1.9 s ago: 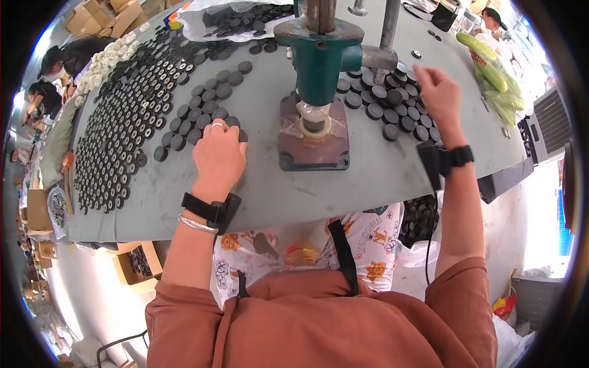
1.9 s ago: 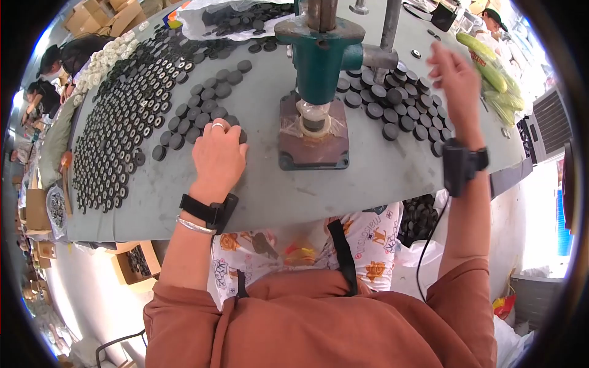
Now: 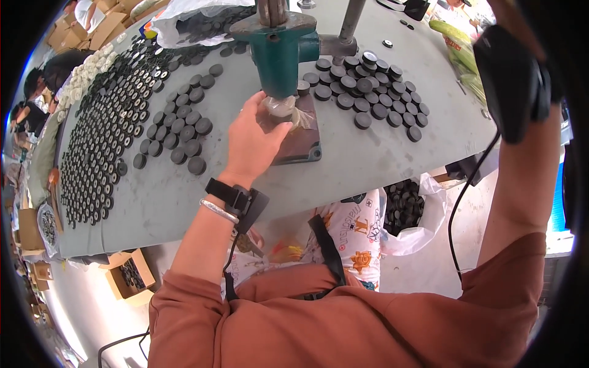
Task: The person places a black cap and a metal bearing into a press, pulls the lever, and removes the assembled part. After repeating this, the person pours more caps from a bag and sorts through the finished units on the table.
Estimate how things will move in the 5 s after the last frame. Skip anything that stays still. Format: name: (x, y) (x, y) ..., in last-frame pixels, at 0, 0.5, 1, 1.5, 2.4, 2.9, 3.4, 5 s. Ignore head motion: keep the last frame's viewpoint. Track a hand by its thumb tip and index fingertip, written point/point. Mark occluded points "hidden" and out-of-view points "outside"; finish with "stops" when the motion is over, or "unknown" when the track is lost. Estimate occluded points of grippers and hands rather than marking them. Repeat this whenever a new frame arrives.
press lever with red knob: (353, 14) (407, 105) (383, 127) (401, 10) (400, 16) (424, 90) (422, 90) hidden
black round cap: (281, 113) (299, 116) (299, 116) (299, 116) hidden hidden hidden hidden
black round cap: (197, 166) (201, 161) (204, 156) (285, 132) (302, 115) stops
black round cap: (192, 148) (192, 148) (192, 148) (192, 148) (192, 148) (192, 148) (192, 148) (281, 129)
left hand: (289, 124)/(271, 97) (253, 139)/(237, 115) (216, 159)/(194, 146) (296, 136)/(272, 106) (316, 124)/(274, 79) (300, 127)/(264, 87) (304, 122)/(267, 88) (290, 134)/(268, 104)
right hand: outside (445, 179)/(465, 166) (374, 216)/(390, 217) unknown

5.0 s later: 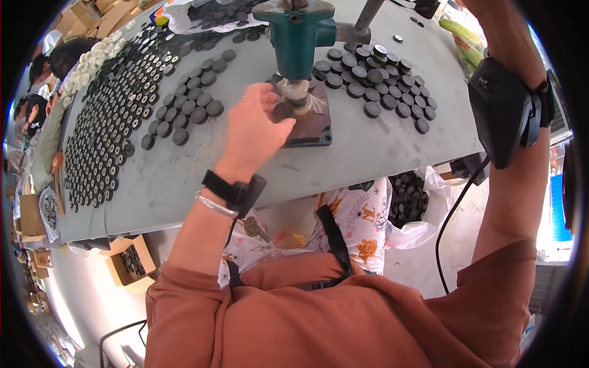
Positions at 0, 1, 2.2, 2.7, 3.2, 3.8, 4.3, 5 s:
press lever with red knob: hidden (390, 93) (372, 3) (385, 9) (390, 98) (407, 31) (415, 31) (426, 30)
black round cap: (283, 111) (302, 100) (302, 100) (302, 100) hidden hidden hidden hidden
black round cap: (214, 109) (214, 109) (284, 107) (297, 100) (299, 100) (299, 100) (299, 100) hidden
black round cap: (199, 115) (199, 115) (199, 115) (199, 115) (199, 115) (201, 114) (289, 107) (299, 100)
left hand: (290, 119)/(268, 90) (227, 132)/(204, 108) (291, 114)/(275, 85) (306, 107)/(285, 79) (263, 120)/(240, 95) (210, 117)/(192, 113) (293, 118)/(281, 100) (285, 116)/(268, 89)

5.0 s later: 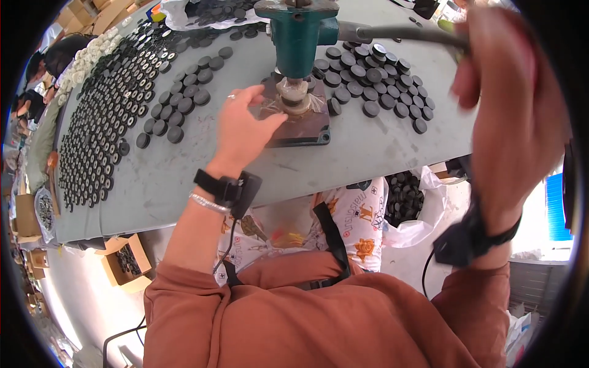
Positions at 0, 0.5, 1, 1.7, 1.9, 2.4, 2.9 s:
press lever with red knob: (419, 34) (377, 96) hidden hidden hidden hidden hidden
black round cap: (294, 99) (294, 99) (288, 104) (313, 90) stops
black round cap: (175, 134) (175, 134) (175, 134) (178, 136) (179, 137) (274, 106) (295, 97)
left hand: (280, 116)/(263, 90) (223, 128)/(212, 113) (294, 109)/(282, 97) (203, 126)/(190, 113) (182, 143)/(173, 130) (274, 114)/(250, 89) (302, 104)/(269, 74)
right hand: (480, 24)/(467, 22) (368, 182)/(394, 185) unknown

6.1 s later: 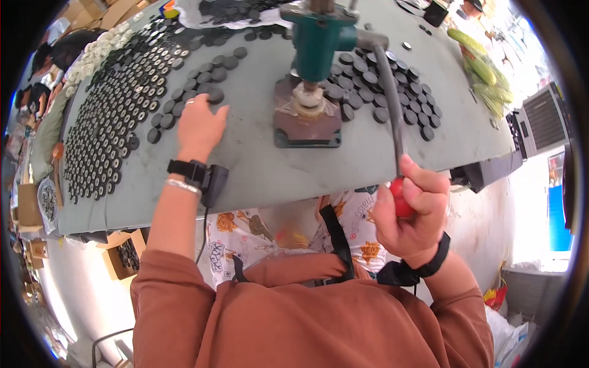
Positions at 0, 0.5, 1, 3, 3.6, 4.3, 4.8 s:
press lever with red knob: (392, 101) (365, 39) (354, 20) (393, 14) (394, 24) (394, 100) outside
black round cap: (214, 96) (218, 93) (290, 102) hidden hidden hidden hidden
black round cap: hidden hidden (183, 105) (293, 105) (298, 101) (308, 104) (308, 104)
left hand: (226, 108)/(206, 95) (225, 98)/(210, 88) (296, 112)/(271, 78) (301, 115)/(279, 82) (306, 109)/(281, 77) (218, 115)/(201, 96) (233, 75)/(214, 56)

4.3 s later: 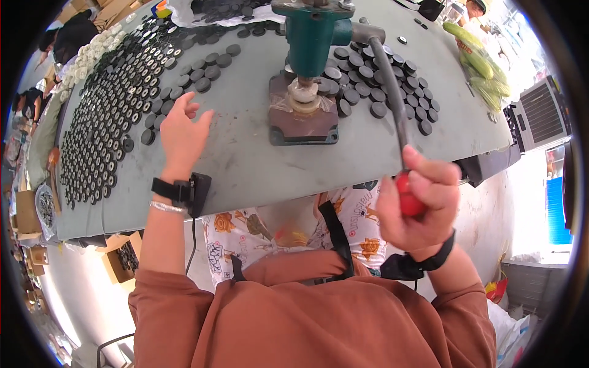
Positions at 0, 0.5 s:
press lever with red knob: (393, 92) outside
left hand: (211, 113)/(192, 95) (225, 72)/(205, 54)

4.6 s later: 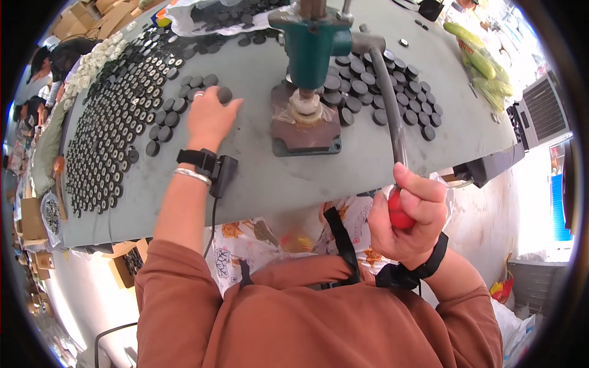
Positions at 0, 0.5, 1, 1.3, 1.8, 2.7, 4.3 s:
press lever with red knob: (390, 103) (426, 31) (430, 54) (394, 100) (403, 72) (425, 41) (398, 6)
black round cap: (224, 95) (290, 114) (304, 107) (303, 109) (303, 109) hidden hidden
black round cap: (214, 91) (214, 91) (214, 91) (214, 91) (201, 92) (309, 106) hidden
black round cap: (211, 81) (211, 81) (211, 81) (211, 81) (211, 81) (211, 81) (300, 110)
left hand: (237, 101)/(217, 90) (293, 121)/(272, 88) (311, 118)/(290, 81) (249, 116)/(232, 90) (219, 95)/(203, 86) (309, 115)/(292, 85) (310, 115)/(283, 77)
right hand: (374, 195)/(404, 201) (480, 29)/(477, 22) (475, 65)/(482, 48) (384, 192)/(411, 191) (462, 127)/(486, 99) (472, 43)/(472, 27) unknown

